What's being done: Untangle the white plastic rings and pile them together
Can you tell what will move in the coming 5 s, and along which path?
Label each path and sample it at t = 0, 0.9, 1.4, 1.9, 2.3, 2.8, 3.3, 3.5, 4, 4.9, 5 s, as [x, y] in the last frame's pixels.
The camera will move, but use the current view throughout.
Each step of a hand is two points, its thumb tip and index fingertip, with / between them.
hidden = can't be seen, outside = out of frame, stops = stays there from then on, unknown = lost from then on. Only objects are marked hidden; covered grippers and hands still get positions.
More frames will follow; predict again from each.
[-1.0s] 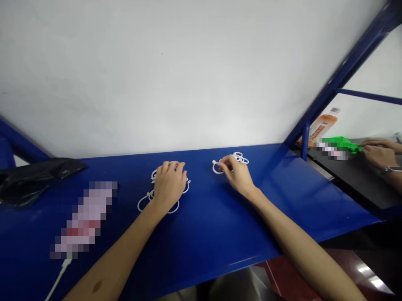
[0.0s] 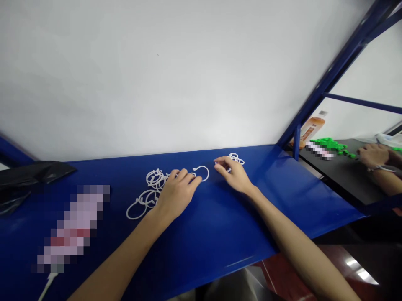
white plastic ring: [202, 173] [200, 179] [203, 189] [215, 176] [238, 165] hidden hidden hidden hidden hidden hidden
white plastic ring: hidden hidden hidden hidden hidden hidden [202, 182] [201, 184] [203, 188] [230, 160] hidden
left hand: [194, 181]/[201, 181] [195, 176]/[192, 182] [199, 180]/[195, 185] [197, 181]/[192, 177] [188, 183]/[189, 179] [191, 186]/[195, 186] [198, 184]/[207, 179] [200, 184]/[201, 183] [203, 180]/[197, 178] [197, 184]/[191, 180] [195, 184]/[188, 182]
right hand: [215, 165]/[214, 163] [204, 180]/[198, 176] [202, 184]/[197, 185] [217, 173]/[210, 171] [238, 161]/[237, 161] [236, 159]/[236, 158] [206, 185]/[202, 180] [205, 184]/[203, 184] [204, 181]/[199, 183] [231, 161]/[226, 156] [240, 157]/[237, 154]

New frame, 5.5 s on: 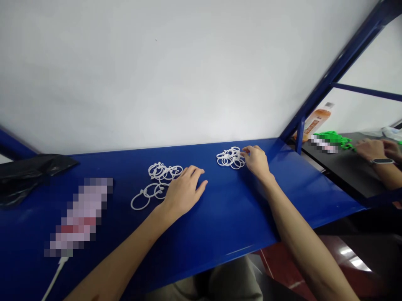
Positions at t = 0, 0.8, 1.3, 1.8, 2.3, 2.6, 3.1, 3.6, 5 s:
white plastic ring: hidden [197, 180] [203, 169] [204, 175] [205, 172] [206, 179] [203, 179] [203, 184] [234, 154]
left hand: [204, 181]/[204, 174] [197, 177]/[200, 175] [202, 174]/[201, 171] [199, 170]/[191, 181] [198, 170]/[198, 172] [201, 171]/[198, 176] [200, 169]/[197, 176] [201, 171]/[197, 180] [201, 189]/[197, 181]
right hand: [243, 152]/[242, 151] [201, 184]/[200, 179] [206, 167]/[209, 175] [203, 179]/[200, 176] [208, 168]/[201, 166] [206, 171]/[198, 167] [206, 173]/[200, 177] [204, 178]/[199, 181] [232, 150]/[231, 150]

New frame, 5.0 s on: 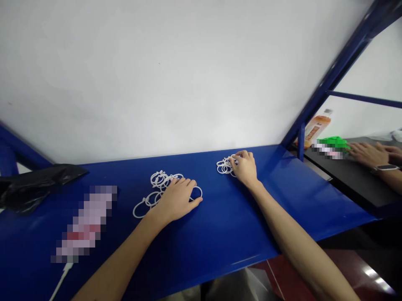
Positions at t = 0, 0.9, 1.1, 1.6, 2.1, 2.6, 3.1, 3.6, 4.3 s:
white plastic ring: [196, 193] [208, 187] [208, 185] [205, 190] [207, 188] [236, 161] hidden hidden hidden
white plastic ring: hidden hidden hidden hidden hidden [194, 182] [204, 190] [209, 187] [205, 191]
left hand: [202, 197]/[197, 189] [205, 190]/[209, 186] [207, 188]/[207, 186] [195, 182]/[200, 179] [198, 181]/[199, 180] [208, 195]/[210, 191] [206, 195]/[204, 179] [207, 189]/[206, 180] [192, 174]/[195, 177]
right hand: [232, 158]/[231, 157] [209, 180]/[209, 178] [209, 178]/[206, 175] [204, 184]/[203, 186] [205, 182]/[201, 183] [235, 155]/[233, 155] [222, 161]/[220, 161] [209, 180]/[207, 183] [202, 185]/[199, 187]

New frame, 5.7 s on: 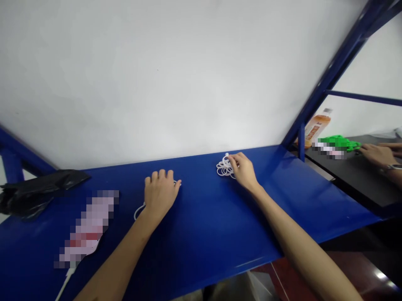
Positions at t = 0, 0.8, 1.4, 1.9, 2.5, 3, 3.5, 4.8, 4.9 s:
white plastic ring: hidden hidden [200, 189] [199, 185] [201, 178] [203, 178] [204, 177] [204, 183] [203, 183]
left hand: [180, 178]/[173, 177] [188, 182]/[192, 181] [200, 197]/[209, 177] [195, 187]/[203, 179] [194, 185]/[198, 176] [198, 184]/[204, 179] unknown
right hand: [229, 157]/[226, 159] [221, 164]/[218, 163] [204, 196]/[203, 187] [206, 187]/[206, 187] [209, 181]/[208, 179] [208, 183]/[207, 181] [209, 182]/[210, 181] [204, 182]/[203, 188] [204, 183]/[203, 187]

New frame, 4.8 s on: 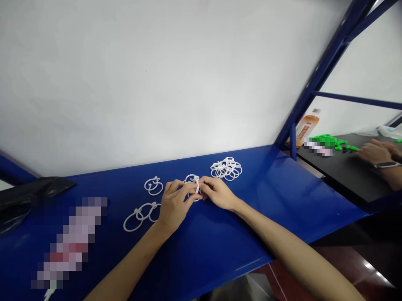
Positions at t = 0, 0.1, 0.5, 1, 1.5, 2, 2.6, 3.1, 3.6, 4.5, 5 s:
white plastic ring: [197, 186] [196, 187] [199, 185] [201, 189] [200, 195] [220, 164] [229, 160] hidden hidden hidden hidden
white plastic ring: hidden hidden hidden hidden hidden hidden hidden [188, 186] [197, 183] [194, 183] [194, 193]
left hand: [198, 191]/[197, 187] [198, 191]/[196, 188] [193, 187]/[195, 183] [196, 188]/[196, 186] [190, 188]/[192, 194] [194, 189]/[196, 181] [189, 189]/[193, 185] [187, 186]/[191, 182] [191, 185]/[194, 177] [191, 183]/[189, 183] [193, 188]/[191, 192]
right hand: [197, 185]/[197, 191] [197, 186]/[196, 191] [201, 183]/[203, 184] [201, 184]/[196, 182] [199, 189]/[198, 193] [222, 161]/[218, 162] [230, 156]/[230, 156] [217, 157]/[215, 157] [199, 182]/[194, 172] [198, 183]/[194, 183] [193, 193]/[197, 196]

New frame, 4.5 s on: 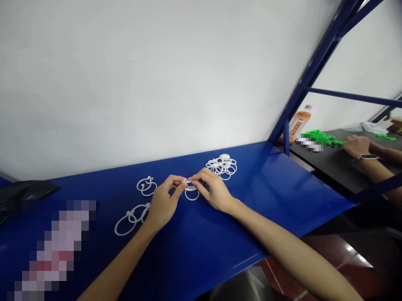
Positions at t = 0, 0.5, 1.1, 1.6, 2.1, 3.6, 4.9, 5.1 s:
white plastic ring: [190, 182] [190, 192] [191, 190] [199, 168] [218, 159] hidden hidden hidden
white plastic ring: [192, 194] [192, 194] [192, 194] [192, 194] [192, 194] [195, 194] [210, 160] [210, 160]
left hand: [186, 182]/[184, 182] [189, 187]/[186, 191] [188, 183]/[186, 188] [190, 185]/[185, 178] [196, 198]/[195, 187] [189, 186]/[188, 186] [192, 191]/[191, 181] [192, 193]/[190, 183]
right hand: [194, 182]/[189, 182] [189, 193]/[193, 196] [190, 189]/[188, 186] [202, 175]/[200, 174] [215, 158]/[215, 159] [193, 188]/[192, 190] [210, 161]/[209, 163] [210, 159]/[209, 161]

